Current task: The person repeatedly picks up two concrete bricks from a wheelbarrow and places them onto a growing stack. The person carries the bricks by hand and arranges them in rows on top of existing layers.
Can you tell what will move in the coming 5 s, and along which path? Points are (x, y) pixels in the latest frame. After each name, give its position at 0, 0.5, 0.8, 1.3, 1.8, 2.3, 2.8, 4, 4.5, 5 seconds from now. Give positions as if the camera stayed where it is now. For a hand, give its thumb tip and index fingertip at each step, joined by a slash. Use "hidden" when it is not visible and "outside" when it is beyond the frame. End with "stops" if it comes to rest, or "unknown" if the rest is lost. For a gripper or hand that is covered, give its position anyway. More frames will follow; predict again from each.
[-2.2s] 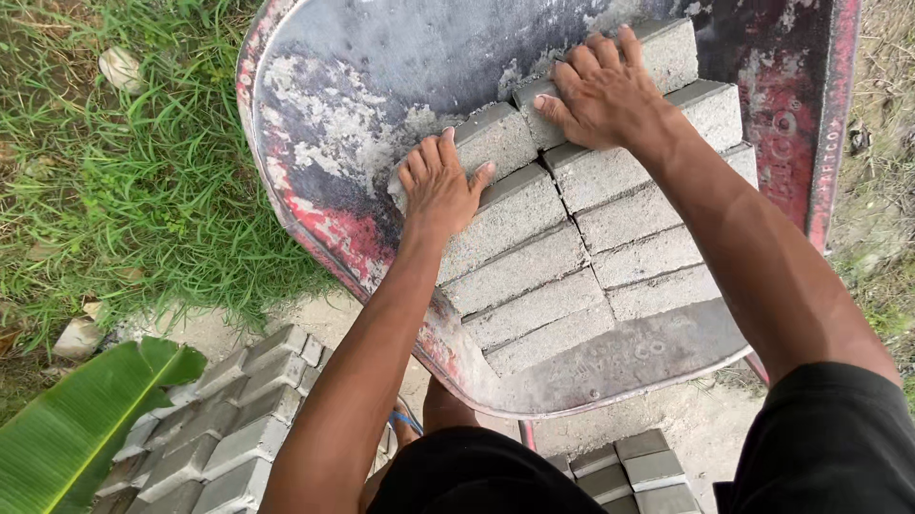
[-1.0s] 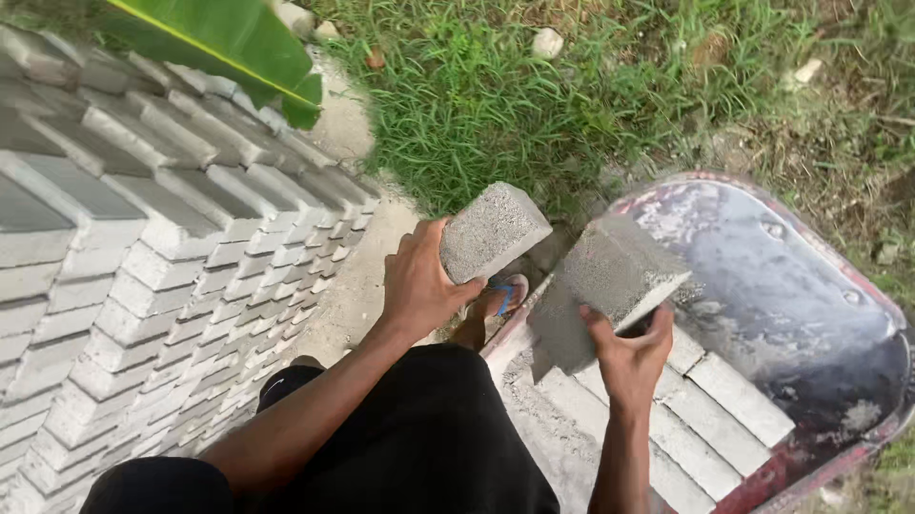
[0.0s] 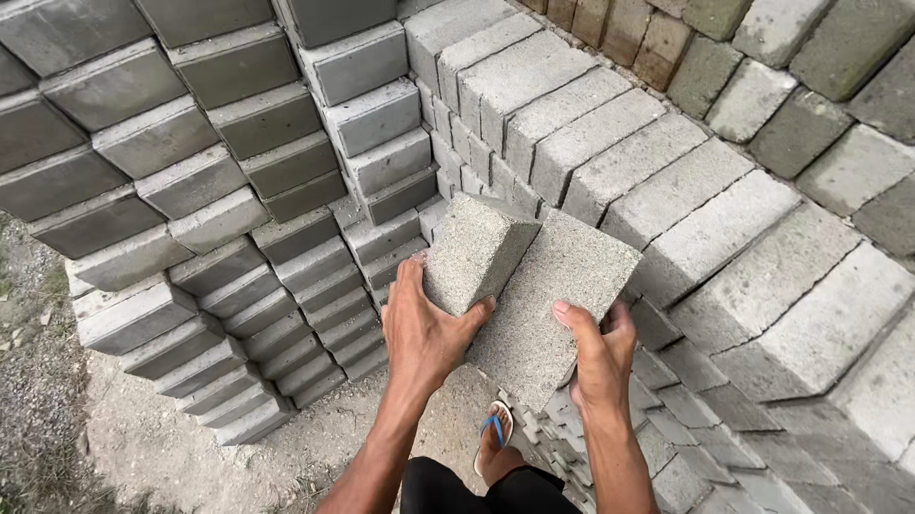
gray concrete brick: (475, 257) outside outside outside outside outside outside outside stops
gray concrete brick: (555, 304) (506, 37) outside outside outside outside outside outside outside outside
left hand: (494, 305)/(424, 253) (446, 41)/outside outside outside outside outside outside (423, 18)/(430, 3) outside outside
right hand: (547, 302)/(578, 289) (498, 34)/(540, 47) outside outside outside outside outside (428, 6)/(478, 6) outside outside

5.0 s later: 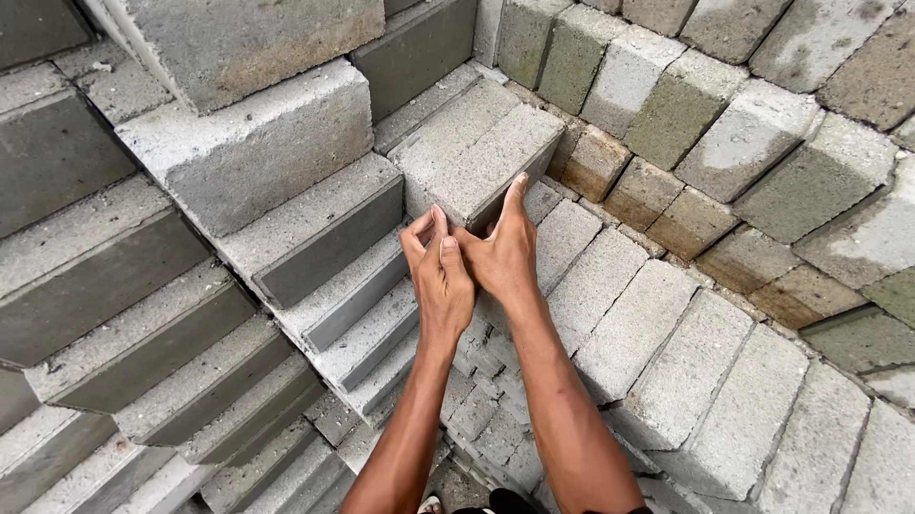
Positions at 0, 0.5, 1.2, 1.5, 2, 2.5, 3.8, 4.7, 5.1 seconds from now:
left hand: (444, 237)/(437, 202) (476, 317)/(497, 286) outside outside outside outside outside outside outside
right hand: (454, 230)/(523, 181) (620, 358)/(643, 316) outside outside unknown

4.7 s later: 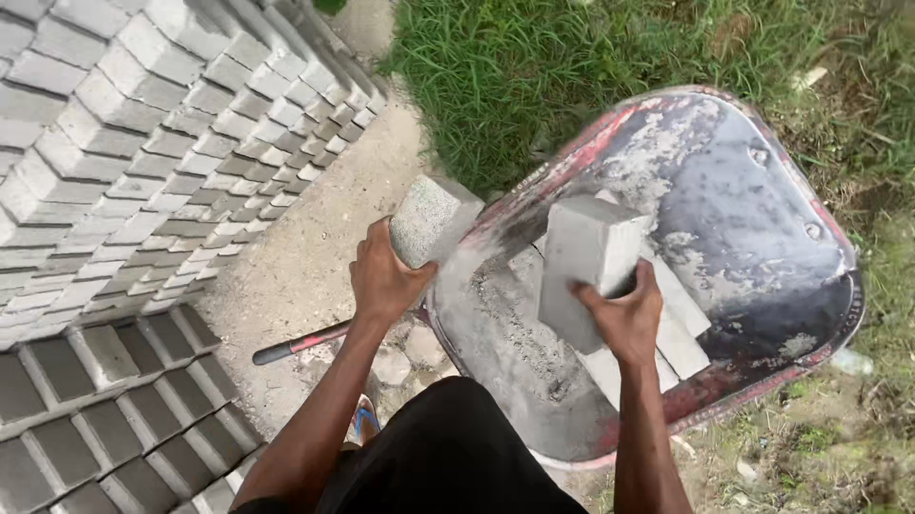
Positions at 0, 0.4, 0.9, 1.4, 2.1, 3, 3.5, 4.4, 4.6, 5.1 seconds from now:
gray concrete brick: (432, 224) (42, 408) outside outside outside stops
gray concrete brick: (590, 268) (152, 371) outside outside outside outside stops
gray concrete brick: hidden hidden hidden hidden hidden hidden hidden (653, 243) (653, 243) (631, 242)
left hand: (429, 269)/(393, 224) (41, 428)/(6, 436) outside outside outside outside outside (642, 266)/(653, 245) (660, 255)/(678, 228) (629, 274)/(657, 239)
right hand: (576, 289)/(621, 269) (145, 375)/(175, 344) outside outside outside outside outside (707, 345)/(720, 338) (723, 301)/(733, 297) (672, 291)/(689, 289)

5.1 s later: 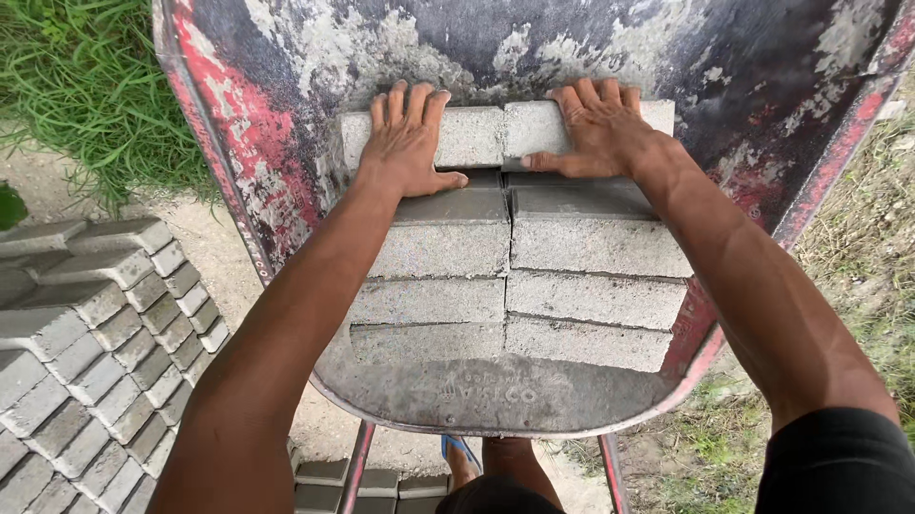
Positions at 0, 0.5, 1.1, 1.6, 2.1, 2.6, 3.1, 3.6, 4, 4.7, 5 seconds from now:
gray concrete brick: (425, 138) (377, 142) outside outside outside outside outside outside outside stops
gray concrete brick: (589, 136) (588, 124) outside outside outside outside outside outside outside stops
left hand: (465, 185)/(444, 94) (388, 189)/(383, 107) outside outside outside outside outside outside outside outside outside
right hand: (522, 165)/(552, 101) (568, 163)/(571, 101) outside outside outside outside outside outside outside outside outside

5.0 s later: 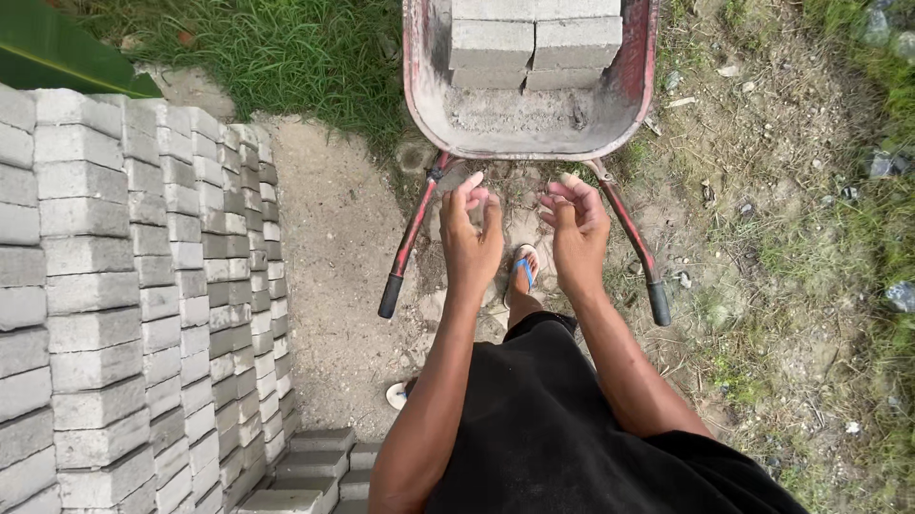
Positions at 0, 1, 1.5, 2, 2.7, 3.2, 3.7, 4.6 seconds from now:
gray concrete brick: hidden outside outside outside (326, 51) outside outside outside
gray concrete brick: (566, 14) (566, 14) (579, 21) (579, 12) (421, 45) (227, 356) outside outside
left hand: (494, 198)/(481, 184) outside outside outside (353, 55)/(314, 102) (177, 478)/outside outside outside
right hand: (560, 200)/(563, 177) outside outside outside (401, 13)/(420, 4) (187, 369)/(204, 339) outside outside

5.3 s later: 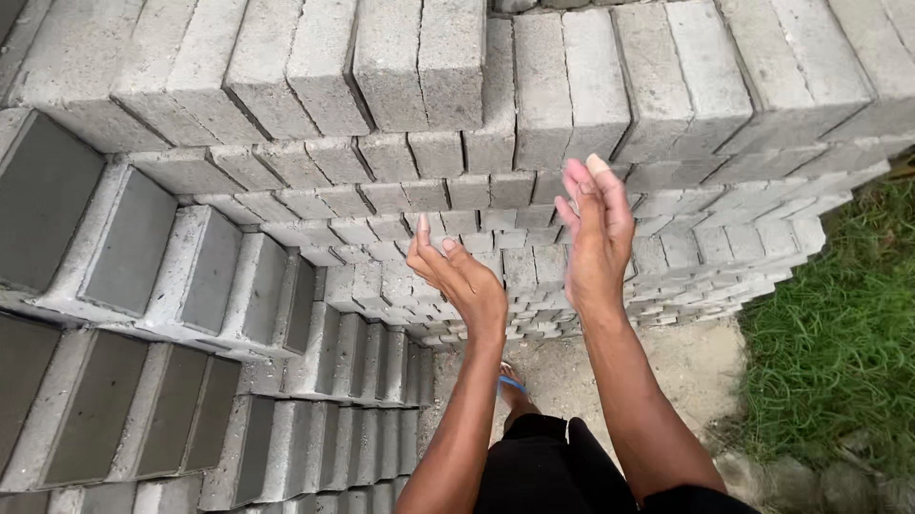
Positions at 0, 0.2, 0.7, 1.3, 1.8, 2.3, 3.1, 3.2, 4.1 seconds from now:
gray concrete brick: outside outside outside outside outside outside (662, 467) (606, 426) (521, 9)
gray concrete brick: outside outside outside outside outside outside (795, 505) (732, 453) (585, 12)
left hand: (446, 241)/(422, 220) (579, 359)/(564, 325) outside outside outside outside (713, 504)/(633, 473) (652, 464)/(571, 440) outside
right hand: (583, 186)/(591, 162) (684, 358)/(688, 333) outside outside outside outside outside/(831, 502) (727, 467)/(762, 435) outside

